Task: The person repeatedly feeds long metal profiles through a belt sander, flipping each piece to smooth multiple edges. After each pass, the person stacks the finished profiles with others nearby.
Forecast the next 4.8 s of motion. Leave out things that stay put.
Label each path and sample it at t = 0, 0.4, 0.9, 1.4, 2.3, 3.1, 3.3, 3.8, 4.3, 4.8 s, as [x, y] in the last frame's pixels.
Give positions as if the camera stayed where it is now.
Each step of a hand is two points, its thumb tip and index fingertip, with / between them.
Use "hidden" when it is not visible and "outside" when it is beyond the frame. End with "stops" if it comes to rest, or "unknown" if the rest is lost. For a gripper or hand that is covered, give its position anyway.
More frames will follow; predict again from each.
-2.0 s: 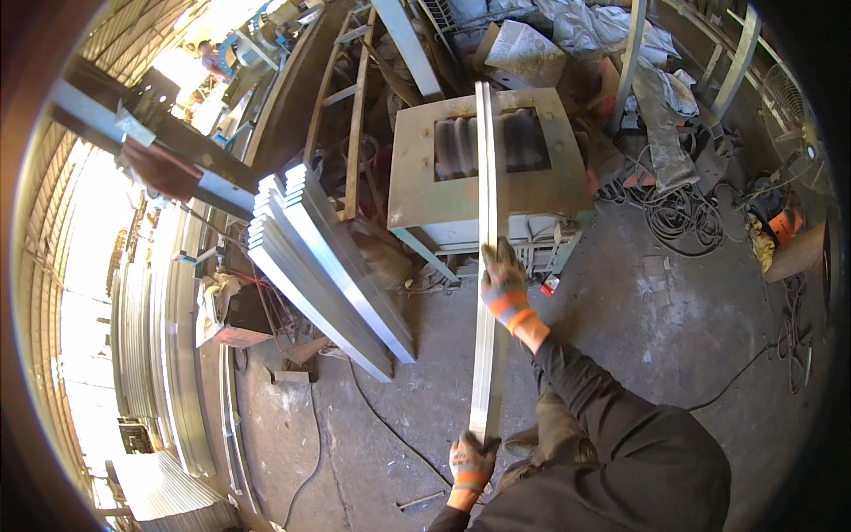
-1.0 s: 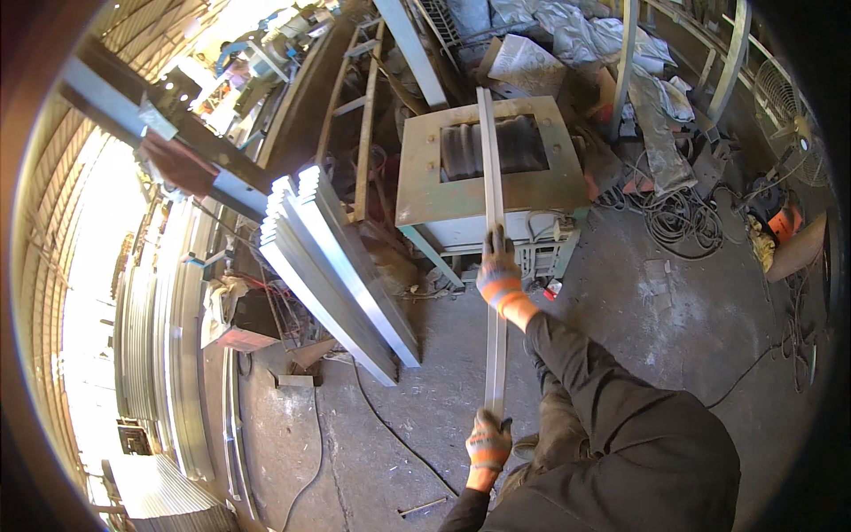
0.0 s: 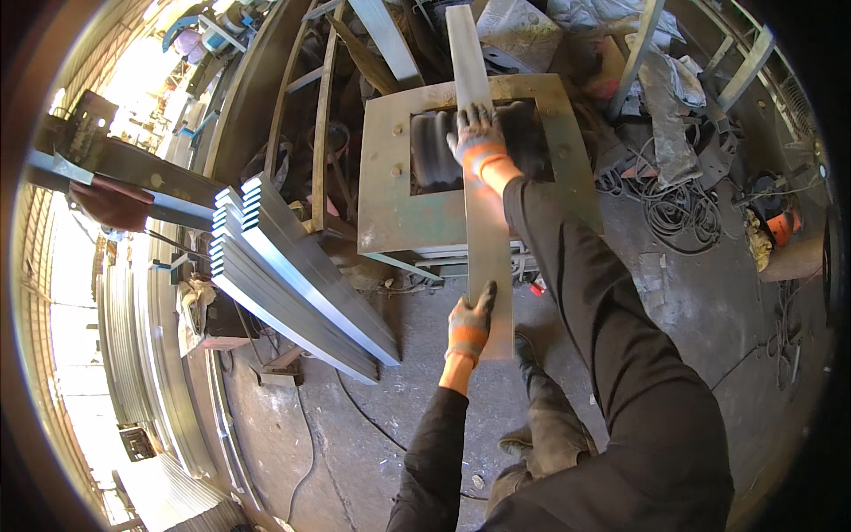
bundle of long silver metal profiles: [485, 193] [489, 229] [473, 414] [470, 444] [453, 488] [480, 402] [492, 306] [498, 181] [505, 328] [488, 376]
left hand: [487, 303]/[488, 286] [486, 385]/[494, 368] [462, 531]/[444, 531] outside outside outside/[464, 525] [483, 454]/[474, 452] [494, 274]/[494, 284] [494, 461]/[492, 458] [478, 517]/[459, 519]
right hand: [449, 136]/[464, 110] [465, 218]/[475, 185] [448, 445]/[479, 413] [450, 473]/[462, 446] [461, 493]/[458, 464] [483, 399]/[501, 366] [459, 269]/[477, 231] [466, 110]/[474, 91] [480, 322]/[492, 288] [462, 409]/[503, 367]

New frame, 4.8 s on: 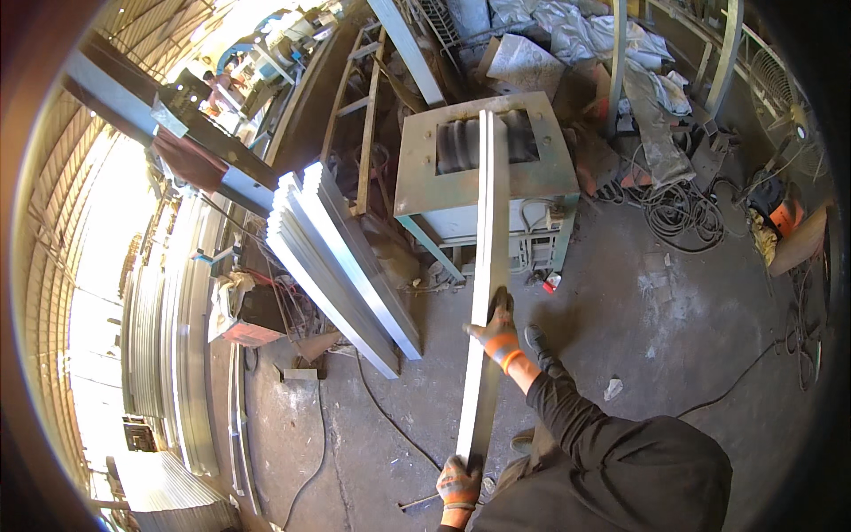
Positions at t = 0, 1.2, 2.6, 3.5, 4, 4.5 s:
bundle of long silver metal profiles: [489, 293] [487, 225] [444, 370] [492, 186] [498, 197] [484, 299]
left hand: [480, 459]/[461, 465] [488, 355]/[484, 359] [380, 511]/[372, 496] [483, 278]/[502, 295] [493, 290]/[507, 308] [459, 433]/[482, 446]
right hand: [467, 324]/[502, 286] [468, 214]/[477, 188] [430, 426]/[405, 433] [474, 137]/[471, 120] [483, 146]/[483, 126] [474, 272]/[476, 241]

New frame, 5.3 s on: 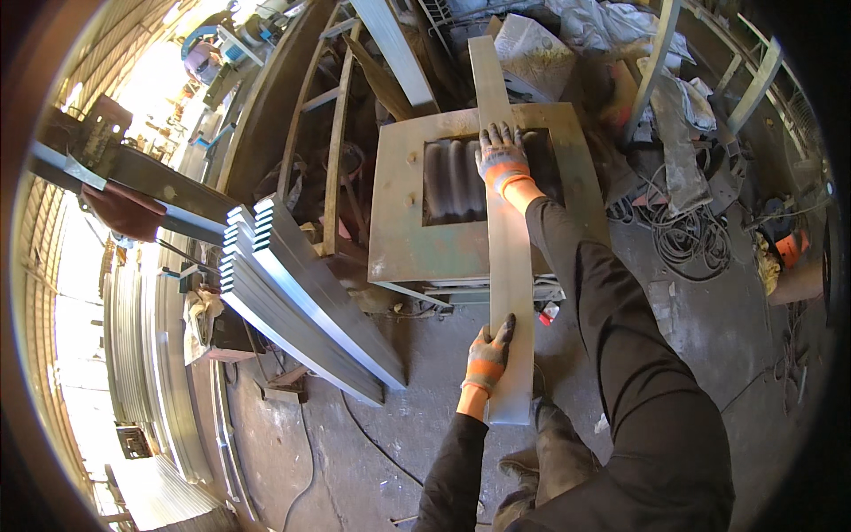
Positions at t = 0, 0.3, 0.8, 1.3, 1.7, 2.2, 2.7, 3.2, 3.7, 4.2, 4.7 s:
bundle of long silver metal profiles: [509, 229] [503, 293] [488, 410] [502, 320] [509, 219] [497, 348] [486, 390] [504, 232] [500, 344] [469, 458] [463, 478]
left hand: [507, 334]/[505, 317] [493, 427]/[497, 417] outside [486, 468]/[488, 460] [497, 317]/[512, 328] [483, 474]/[496, 479] [465, 518]/[469, 514] [497, 351]/[510, 326] [483, 474]/[486, 462] outside outside
right hand: [477, 153]/[483, 130] [477, 245]/[488, 216] [463, 439]/[492, 399] [486, 295]/[516, 248] [487, 141]/[493, 110] [478, 327]/[490, 285] [493, 404]/[492, 377] [470, 162]/[479, 141] [476, 324]/[492, 291] [438, 485]/[483, 446] [461, 489]/[473, 457]

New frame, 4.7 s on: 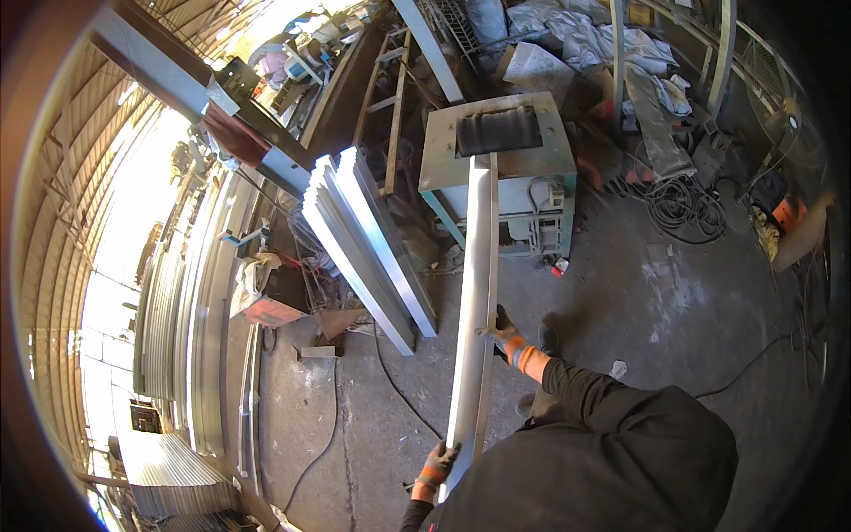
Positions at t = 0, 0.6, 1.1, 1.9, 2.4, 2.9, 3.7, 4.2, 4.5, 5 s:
bundle of long silver metal profiles: [477, 313] [479, 314] [482, 270] [508, 150] [517, 214] [511, 244] [502, 147] [505, 209] [494, 275] [438, 262]
left hand: [458, 445]/[457, 443] [457, 459]/[465, 451] [476, 424]/[453, 417] [506, 200]/[511, 211] [510, 320]/[515, 325] [507, 389]/[489, 396] [504, 188]/[506, 201] [505, 311]/[502, 321] [483, 393]/[480, 397] [415, 375]/[424, 368]
right hand: [475, 326]/[486, 306] [483, 314]/[473, 317] [483, 286]/[491, 272] [489, 125]/[495, 112] [501, 208]/[508, 188] [491, 275]/[515, 242] [482, 118]/[491, 106] [489, 203]/[498, 183] [477, 281]/[489, 253] [434, 277]/[437, 273]

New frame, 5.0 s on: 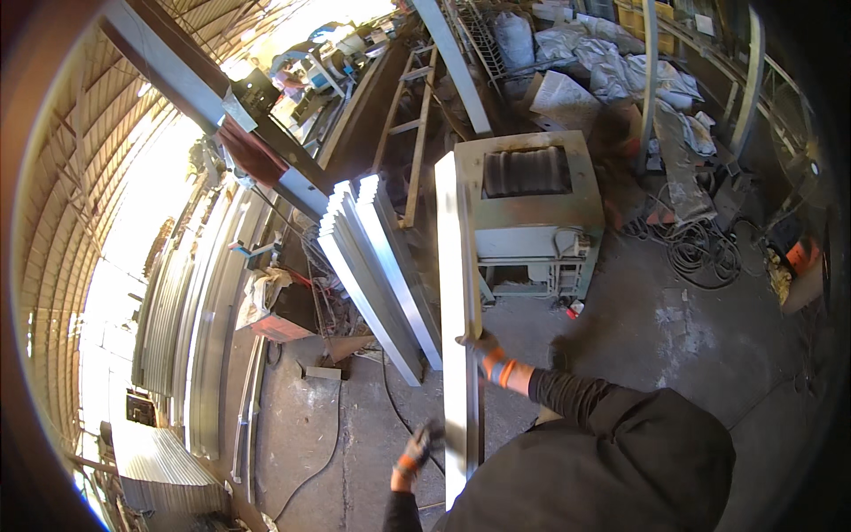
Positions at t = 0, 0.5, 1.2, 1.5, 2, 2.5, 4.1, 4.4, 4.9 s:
bundle of long silver metal profiles: [460, 319] [420, 275] [348, 287] [328, 310] [352, 311] [367, 298] [364, 319] stops
bundle of long silver metal profiles: [402, 287] [402, 287] [402, 287] [402, 287] [402, 287] [412, 262] [521, 259] [521, 247] [558, 215]
left hand: [429, 429]/[437, 421] [405, 264]/[405, 259] [393, 290]/[358, 271] [352, 307]/[329, 307] [363, 307]/[344, 312] [372, 301]/[347, 302] [445, 328]/[439, 337] [496, 298]/[508, 314] [544, 244]/[546, 241]
right hand: [456, 336]/[458, 330] [450, 317]/[440, 315] [409, 330]/[389, 306] [429, 296]/[430, 284] [420, 264]/[421, 249] [377, 212]/[370, 195] [518, 199]/[529, 189] [511, 177]/[514, 162] [527, 146]/[525, 135]

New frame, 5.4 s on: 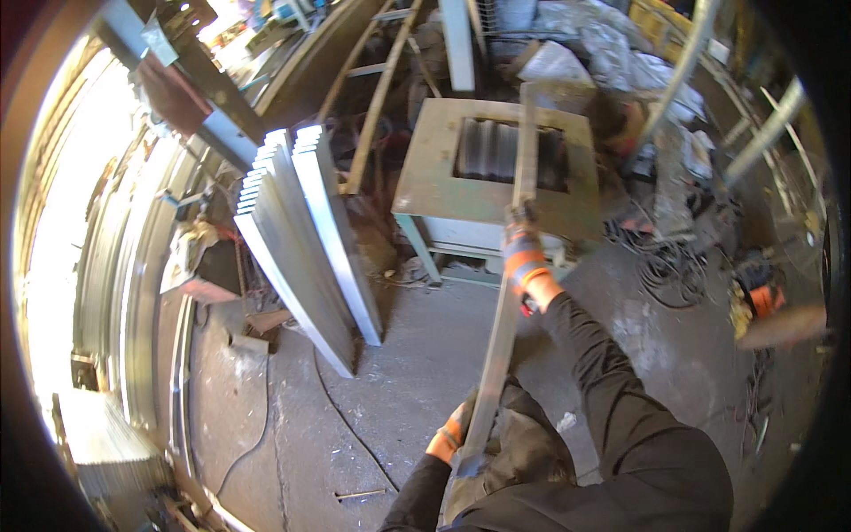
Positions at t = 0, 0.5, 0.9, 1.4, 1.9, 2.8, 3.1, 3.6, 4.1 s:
bundle of long silver metal profiles: [513, 279] [481, 324] [504, 209] [514, 223] [482, 328] [523, 190] [526, 212] [491, 324] [500, 252]
left hand: [476, 392]/[493, 401] [436, 466]/[447, 468] [494, 298]/[505, 281] [507, 314]/[495, 317] [464, 481]/[442, 471] [499, 249]/[521, 267] [500, 298]/[518, 312] [451, 473]/[463, 479] [478, 384]/[473, 368]
right hand: [505, 229]/[511, 207] [490, 309]/[493, 279] [490, 144]/[505, 129] [503, 168]/[515, 146] [469, 337]/[488, 304] [519, 123]/[526, 104] [519, 153]/[524, 129] [481, 338]/[498, 301] [491, 214]/[505, 192]

